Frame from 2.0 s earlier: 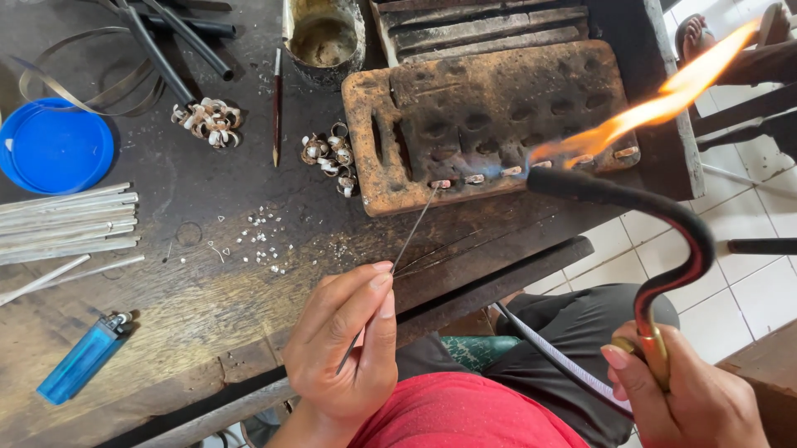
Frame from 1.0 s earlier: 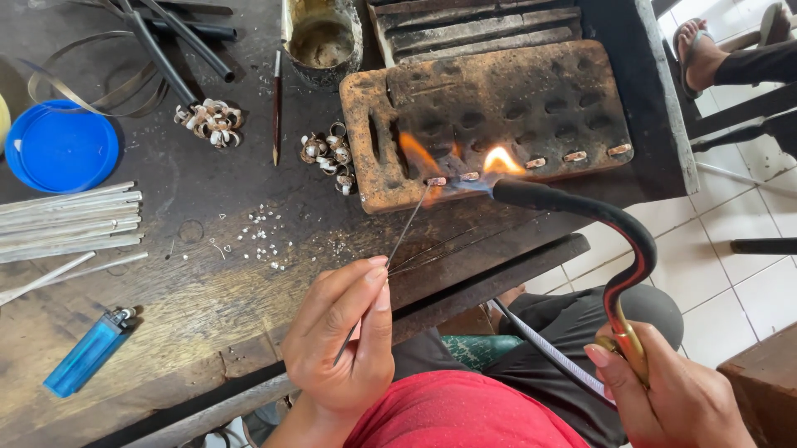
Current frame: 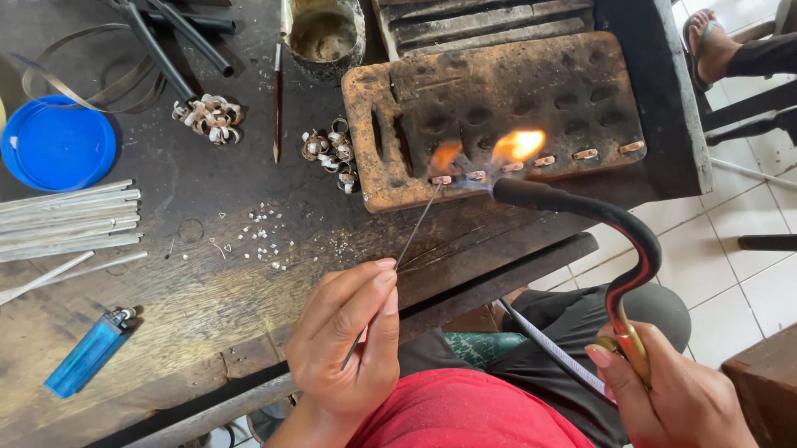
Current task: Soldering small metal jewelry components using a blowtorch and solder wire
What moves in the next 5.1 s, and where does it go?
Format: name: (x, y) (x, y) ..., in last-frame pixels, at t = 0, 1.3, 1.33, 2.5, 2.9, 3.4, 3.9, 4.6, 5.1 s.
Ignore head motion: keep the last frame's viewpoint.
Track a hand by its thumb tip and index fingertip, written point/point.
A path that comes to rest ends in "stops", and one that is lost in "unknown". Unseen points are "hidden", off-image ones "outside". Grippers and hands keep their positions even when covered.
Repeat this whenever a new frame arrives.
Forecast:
gas blowtorch with curved neck: (650, 258) (656, 255) (657, 255) (658, 257) (658, 256) (657, 258) (673, 254) (661, 257) (668, 256)

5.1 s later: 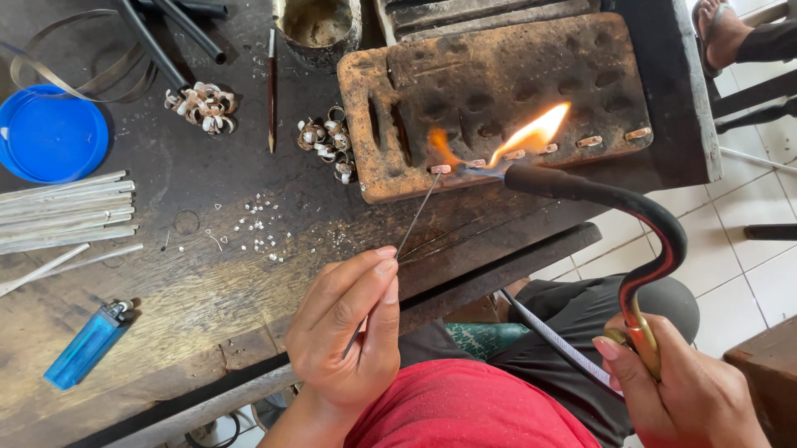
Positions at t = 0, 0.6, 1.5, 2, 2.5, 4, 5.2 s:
gas blowtorch with curved neck: (674, 246) outside (732, 232) (736, 238) (736, 198) (691, 241) (684, 242)
thin metal soldering rod: (395, 258) (392, 263) (213, 247) (105, 194) (348, 288) (420, 253) (422, 260)
small metal ring: (440, 169) (440, 169) (264, 148) (185, 116) hidden hidden hidden
left hand: (389, 285)/(391, 269) (385, 288)/(387, 275) (202, 281)/(190, 264) (112, 187)/(116, 167) (348, 290)/(350, 273) (412, 279)/(412, 267) (414, 281)/(418, 269)
right hand: (615, 348)/(617, 328) (628, 328)/(620, 350) (609, 305)/(607, 346) (617, 312)/(615, 332) (680, 326)/(682, 322) (637, 344)/(641, 327) (631, 349)/(635, 338)

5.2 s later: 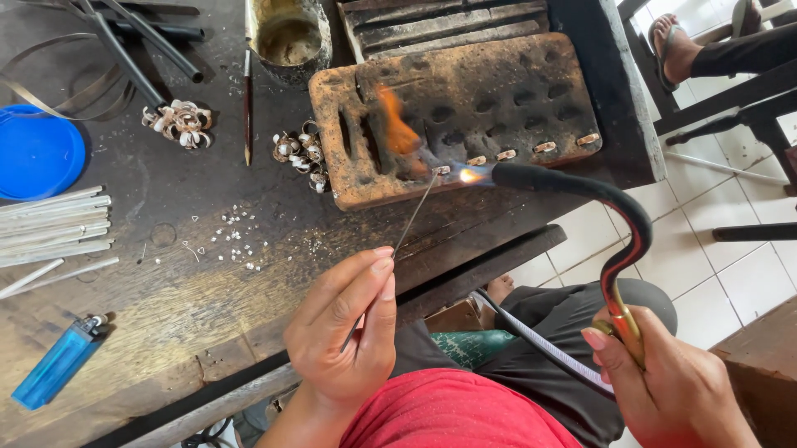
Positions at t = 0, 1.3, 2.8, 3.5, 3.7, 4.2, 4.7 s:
gas blowtorch with curved neck: (641, 236) (647, 239) (649, 242) (639, 241) (663, 232) (640, 241) (651, 236)
right hand: (600, 341)/(604, 330) (599, 341)/(604, 327) (592, 340)/(593, 335) (583, 340)/(583, 333) (593, 333)/(593, 335) (583, 339)/(587, 351) (589, 336)/(593, 348)

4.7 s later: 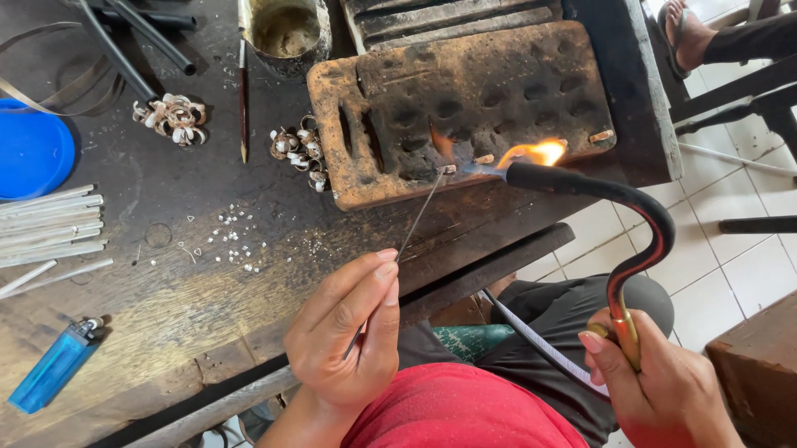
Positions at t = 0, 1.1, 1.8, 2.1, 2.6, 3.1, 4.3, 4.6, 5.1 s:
gas blowtorch with curved neck: (663, 236) (648, 243) (649, 243) (664, 240) (669, 228) (708, 224) (750, 221) (649, 238) (662, 237)
right hand: (595, 339)/(599, 350) (588, 343)/(594, 343) (590, 341)/(593, 338) (595, 337)/(597, 344) (601, 333)/(605, 338) (617, 331)/(618, 340) (625, 329)/(624, 338) (595, 339)/(598, 341) (597, 339)/(600, 337)

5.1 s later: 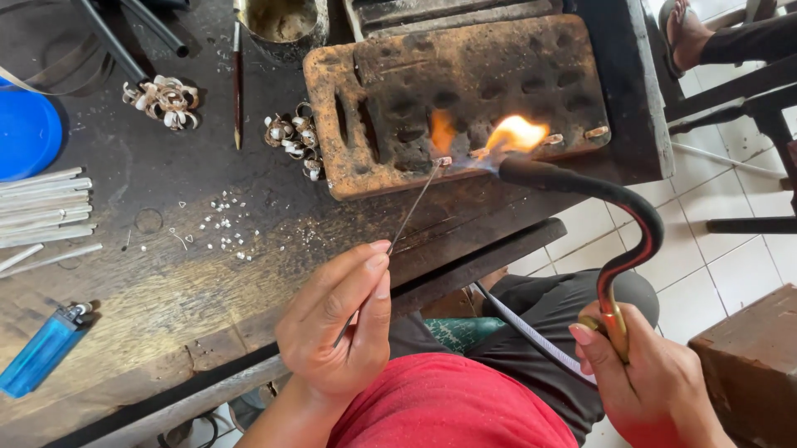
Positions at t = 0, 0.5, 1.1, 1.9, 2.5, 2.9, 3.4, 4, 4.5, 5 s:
gas blowtorch with curved neck: (651, 234) (731, 225) (670, 228) (654, 232) (644, 239) (691, 229) (696, 232) (647, 245) stops
right hand: (585, 332)/(588, 331) (612, 326)/(616, 343) (592, 331)/(596, 331) (585, 335)/(590, 327) (584, 336)/(586, 335) (599, 328)/(602, 331) (599, 329)/(603, 332) (588, 336)/(590, 331) stops

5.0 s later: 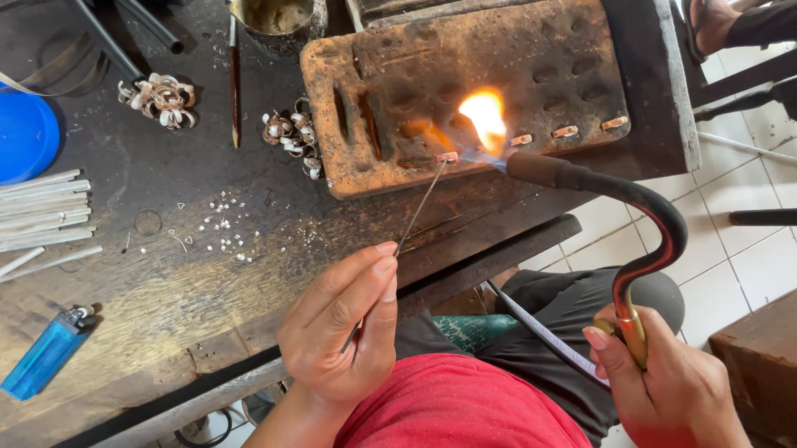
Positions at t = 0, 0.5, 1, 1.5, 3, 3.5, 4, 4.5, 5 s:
gas blowtorch with curved neck: (674, 239) (740, 231) (689, 208) (718, 191) (705, 161) (731, 180) (681, 204) (687, 221) (682, 223)
thin metal soldering rod: (397, 249) (396, 250) (394, 261) (398, 249) (38, 214) (158, 285) (413, 258) (412, 247) (416, 247)
small metal ring: (448, 157) (448, 157) (448, 157) (441, 153) (138, 136) hidden hidden hidden hidden
left hand: (389, 278)/(392, 266) (388, 281)/(390, 268) (387, 285)/(389, 271) (396, 277)/(396, 265) (47, 215)/(61, 191) (138, 282)/(155, 247) (405, 286)/(408, 269) (402, 280)/(405, 263) (407, 280)/(410, 263)
right hand: (602, 335)/(606, 331) (622, 332)/(620, 333) (608, 321)/(610, 319) (618, 315)/(618, 316) (634, 313)/(632, 323) (679, 321)/(694, 342) (661, 328)/(699, 355) (652, 340)/(686, 356) (654, 336)/(693, 362)

